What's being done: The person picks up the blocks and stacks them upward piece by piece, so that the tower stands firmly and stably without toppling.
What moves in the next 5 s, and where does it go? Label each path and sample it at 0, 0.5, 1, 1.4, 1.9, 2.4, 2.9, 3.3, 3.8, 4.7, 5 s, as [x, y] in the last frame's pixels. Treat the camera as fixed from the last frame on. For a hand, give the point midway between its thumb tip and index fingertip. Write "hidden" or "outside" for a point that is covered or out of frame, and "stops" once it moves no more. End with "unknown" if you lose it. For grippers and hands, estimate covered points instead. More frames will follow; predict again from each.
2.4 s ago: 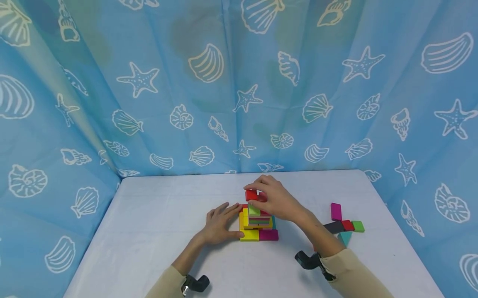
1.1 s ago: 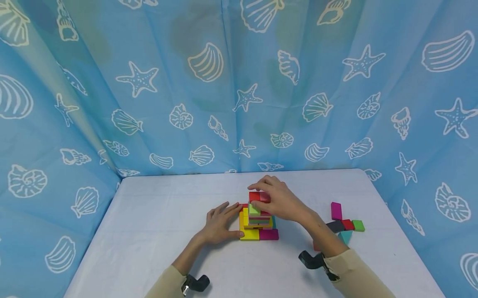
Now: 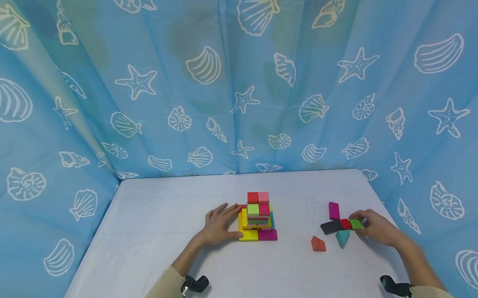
green square block: [356, 224] [333, 199] [271, 207] [267, 208] stops
red square block: [346, 224] [346, 224] [346, 224] [346, 224] [346, 224] [346, 224] [346, 224] [345, 223] [344, 224] [263, 206] [252, 208]
right hand: [350, 222] [329, 200] [272, 207] [269, 210] [265, 209] [271, 204] [330, 210] [343, 221] [341, 222] [264, 206] [253, 208]

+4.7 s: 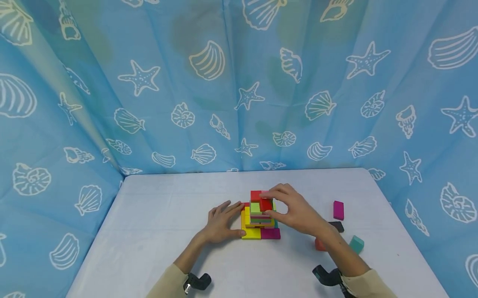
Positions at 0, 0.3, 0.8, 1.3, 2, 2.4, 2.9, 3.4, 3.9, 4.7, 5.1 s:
red square block: [266, 204] [256, 206] stops
magenta rectangular block: [338, 210] [338, 210] [338, 210] [338, 210] [338, 210] [339, 207] [304, 192] [263, 190] stops
right hand: [267, 205] [256, 207] [256, 208] [257, 208] [320, 195] [334, 206] [304, 190] [264, 191] [264, 194] [291, 191] [324, 218]

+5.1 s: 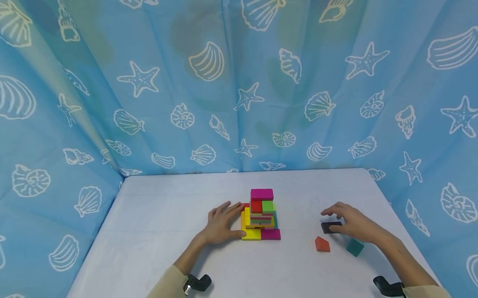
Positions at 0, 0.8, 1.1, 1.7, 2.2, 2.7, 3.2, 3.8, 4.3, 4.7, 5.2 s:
black rectangular block: [332, 227] [308, 207] [278, 197] [267, 203] [263, 204] stops
right hand: [324, 219] [308, 207] [279, 198] [268, 204] [265, 205] [265, 205] [262, 199] [261, 201] [262, 201] [265, 198] [308, 221]

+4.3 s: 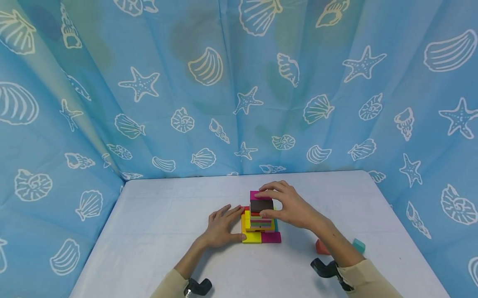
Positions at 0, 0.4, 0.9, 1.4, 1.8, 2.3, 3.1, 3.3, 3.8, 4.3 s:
orange triangular block: [321, 248] [321, 248] [321, 248] [319, 244] [305, 219] [273, 193] [260, 194] stops
right hand: [262, 204] [265, 201] [308, 224] [314, 244] [300, 215] [276, 192] [263, 193] [263, 192] [272, 189] [334, 222]

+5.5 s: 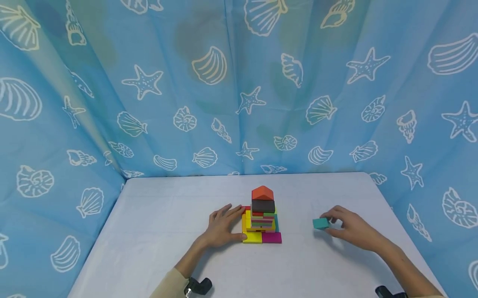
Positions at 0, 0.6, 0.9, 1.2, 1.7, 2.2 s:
teal triangular block: [321, 223] [270, 203] [270, 204] [270, 203] [265, 202] [263, 202]
right hand: [322, 222] [274, 203] [271, 203] [270, 202] [267, 201] [265, 201]

